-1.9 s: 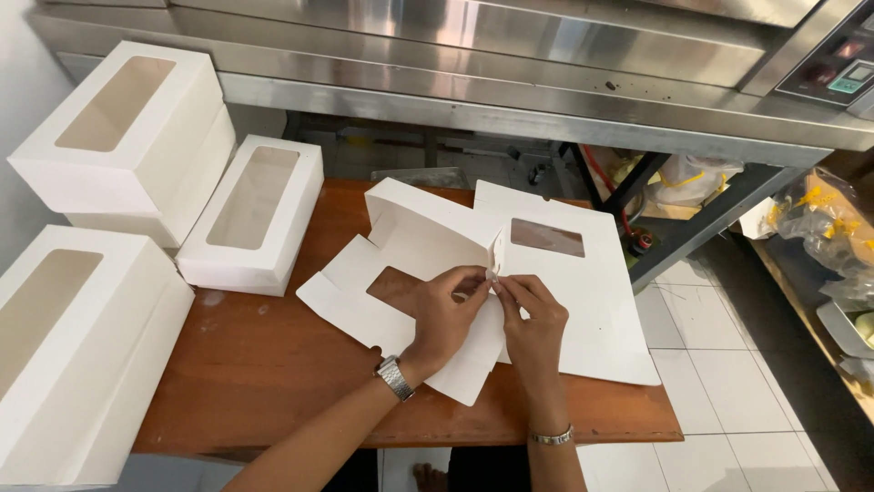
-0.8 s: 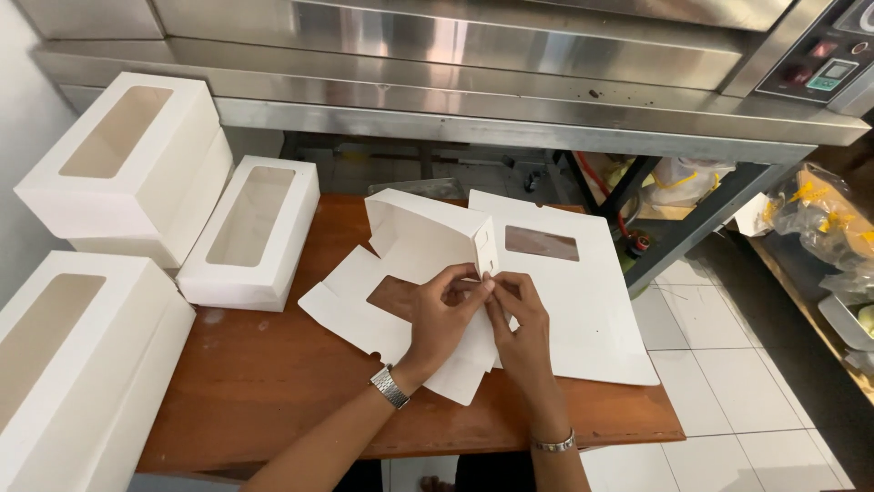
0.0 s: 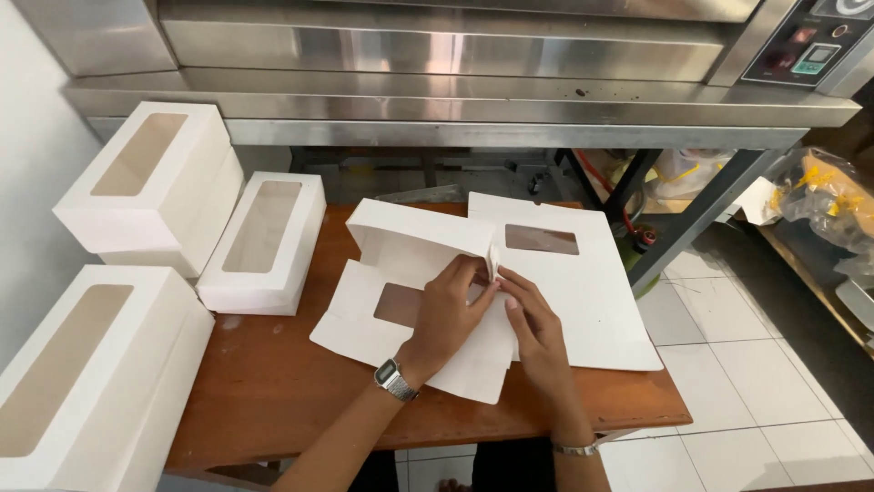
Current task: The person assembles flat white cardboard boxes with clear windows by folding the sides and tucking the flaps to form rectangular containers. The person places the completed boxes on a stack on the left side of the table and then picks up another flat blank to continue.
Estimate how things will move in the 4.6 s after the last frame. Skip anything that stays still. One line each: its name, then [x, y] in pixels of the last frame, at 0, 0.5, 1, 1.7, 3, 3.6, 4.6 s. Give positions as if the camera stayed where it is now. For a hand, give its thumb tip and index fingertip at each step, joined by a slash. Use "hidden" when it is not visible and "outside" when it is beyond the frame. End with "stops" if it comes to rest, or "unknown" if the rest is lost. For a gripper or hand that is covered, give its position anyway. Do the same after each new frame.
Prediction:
white cardboard box with clear window: [417, 273] [516, 310] [529, 348] [541, 330] [534, 319] [543, 340] [468, 304]
left hand: [500, 283]/[490, 269] [447, 337]/[455, 352] [459, 342]/[448, 332] [459, 325]/[455, 324] [461, 351]/[452, 377] [445, 344]/[437, 355] [532, 385]/[513, 394]
right hand: [510, 298]/[494, 277] [627, 338]/[602, 330] [462, 388]/[438, 368] [454, 327]/[450, 330] [450, 357]/[453, 371] [462, 349]/[470, 368] [530, 378]/[521, 369]

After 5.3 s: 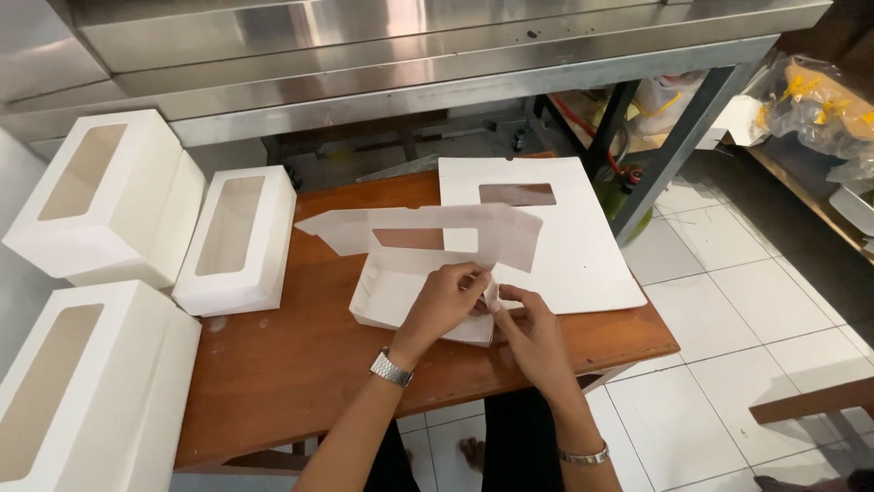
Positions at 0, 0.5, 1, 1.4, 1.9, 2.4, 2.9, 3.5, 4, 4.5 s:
white cardboard box with clear window: [421, 267] [419, 300] [391, 277] [403, 275] [400, 293] [382, 299] [389, 307] [387, 303] [381, 292] [447, 216]
left hand: [497, 276]/[496, 281] [449, 285]/[434, 266] [419, 276]/[413, 258] [434, 272]/[437, 273] [435, 280]/[442, 283] [414, 294]/[416, 292] [392, 309]/[396, 306] [384, 316]/[392, 315] [428, 282]/[450, 287] [420, 293]/[447, 303]
right hand: [486, 305]/[499, 288] [503, 289]/[501, 287] [473, 257]/[465, 255] [473, 263]/[470, 261] [462, 260]/[459, 258] [464, 261]/[461, 257] [474, 270]/[463, 259] [454, 274]/[450, 266] [448, 285]/[441, 254] [481, 477]/[443, 433]

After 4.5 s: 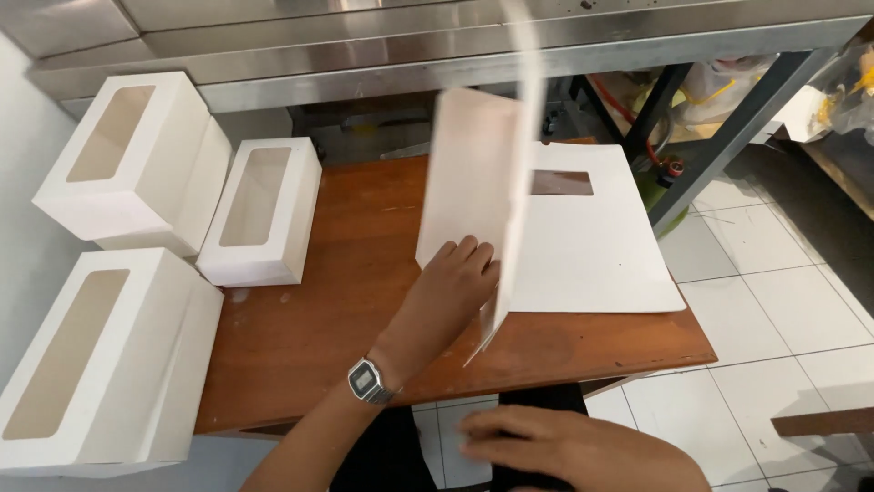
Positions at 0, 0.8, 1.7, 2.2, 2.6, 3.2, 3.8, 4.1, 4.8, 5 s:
white cardboard box with clear window: [478, 205] [540, 315] [512, 293] [496, 289] [486, 256] [436, 243] [475, 238] [464, 241] [474, 243] [470, 244]
left hand: [443, 285]/[471, 298] [460, 291]/[460, 295] [438, 272]/[437, 277] [433, 255]/[426, 252] [426, 259]/[403, 277] [442, 218]/[455, 219] [460, 223]/[451, 207] [474, 240]/[468, 240] [508, 269]/[510, 251] [516, 272]/[509, 243]
right hand: outside/[461, 440] [492, 319]/[482, 288] [450, 267]/[446, 268] [455, 302]/[444, 289] [570, 290]/[532, 292] [456, 279]/[484, 216] [503, 214]/[498, 211] [497, 236]/[490, 229] [525, 257]/[523, 246] [523, 257]/[524, 246]

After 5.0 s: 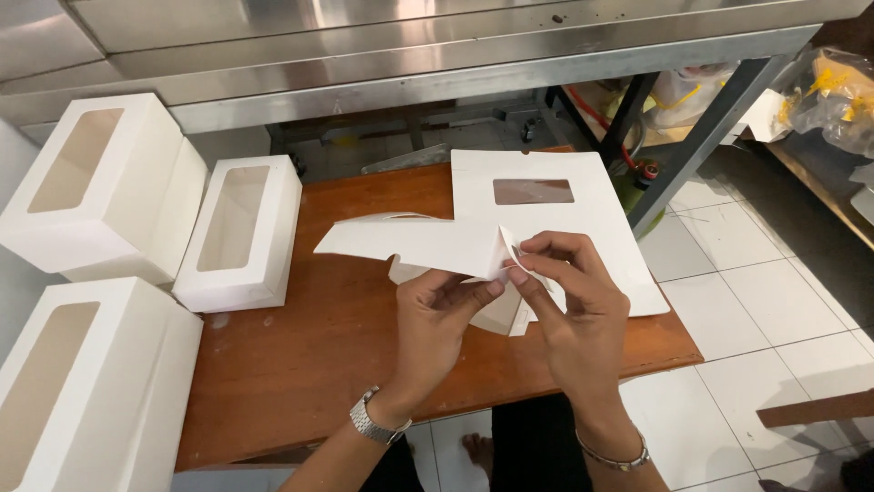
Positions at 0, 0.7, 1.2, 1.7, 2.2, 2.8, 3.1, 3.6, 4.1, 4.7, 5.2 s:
white cardboard box with clear window: [457, 260] [446, 268] [431, 264] [412, 271] [407, 271] [399, 263] [408, 274] [407, 280] [406, 283] [399, 253] [394, 254]
left hand: [505, 285]/[496, 256] [392, 268]/[375, 255] [360, 243]/[353, 226] [477, 304]/[452, 282] [445, 296]/[442, 280] [451, 300]/[449, 295] [451, 307]/[448, 292] [453, 311]/[449, 286] [461, 303]/[458, 296] [460, 279]/[449, 280] [473, 281]/[461, 260]
right hand: [511, 271]/[512, 260] [550, 233]/[549, 223] [504, 254]/[509, 206] [495, 257]/[503, 255] [481, 288]/[483, 278] [485, 302]/[476, 291] [478, 301]/[470, 295] [483, 304]/[477, 297] [489, 287]/[481, 279] [475, 273]/[474, 268] [478, 270]/[472, 265]

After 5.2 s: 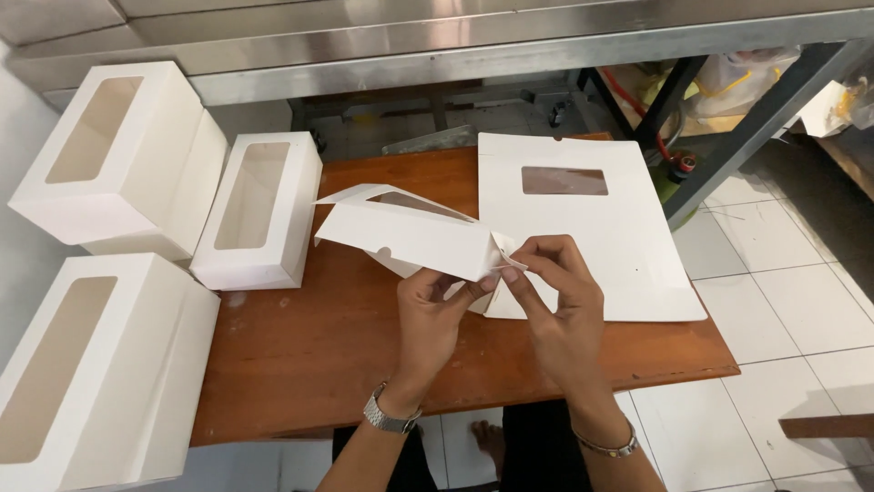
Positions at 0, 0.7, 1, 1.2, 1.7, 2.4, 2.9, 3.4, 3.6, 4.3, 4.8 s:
white cardboard box with clear window: [417, 246] [409, 256] [415, 251] [410, 244] [411, 248] [405, 253] [406, 253] [415, 248] [443, 235] [552, 279] [557, 286]
left hand: [499, 280]/[487, 256] [486, 280]/[472, 249] [480, 277]/[482, 263] [471, 271]/[466, 262] [482, 269]/[482, 259] [483, 274]/[482, 266] [480, 275]/[480, 266] [489, 281]/[480, 262] [501, 286]/[488, 276] [446, 315]/[454, 295] [461, 325]/[459, 313]
right hand: [506, 270]/[500, 263] [504, 267]/[498, 266] [495, 272]/[493, 264] [489, 274]/[490, 262] [499, 269]/[495, 262] [498, 268]/[492, 263] [493, 272]/[486, 262] [479, 288]/[475, 271] [495, 309]/[484, 291] [484, 319]/[480, 312] [468, 315]/[466, 326]

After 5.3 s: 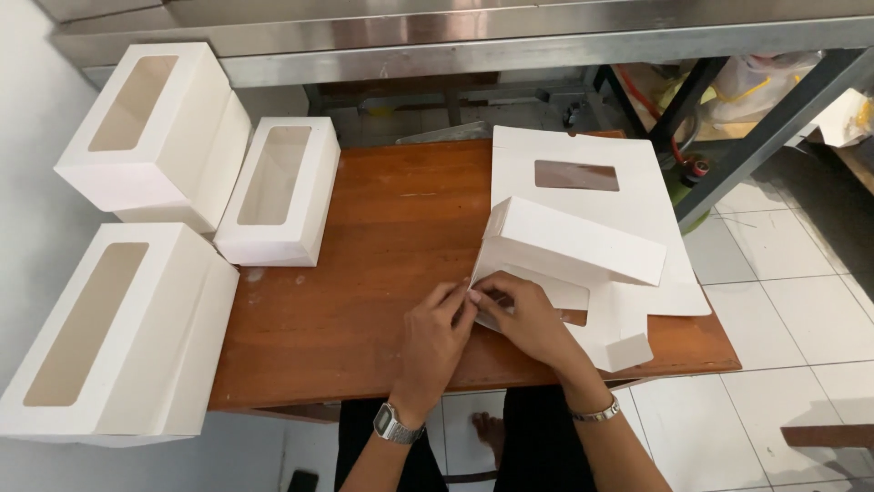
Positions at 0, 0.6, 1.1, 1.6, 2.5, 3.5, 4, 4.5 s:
white cardboard box with clear window: [567, 273] [572, 288] [570, 283] [562, 279] [520, 256] [467, 221] [409, 251] [408, 256]
left hand: [473, 294]/[477, 282] [468, 296]/[472, 285] [468, 304]/[469, 295] [465, 298]/[470, 282] [428, 261]/[424, 263] [477, 308]/[479, 293] [476, 306]/[475, 291] [489, 308]/[488, 303]
right hand: [473, 298]/[467, 297] [473, 290]/[465, 293] [470, 301]/[471, 304] [469, 296]/[469, 296] [507, 303]/[502, 296] [508, 323]/[527, 297] [509, 296]/[511, 295] [510, 296]/[508, 293]

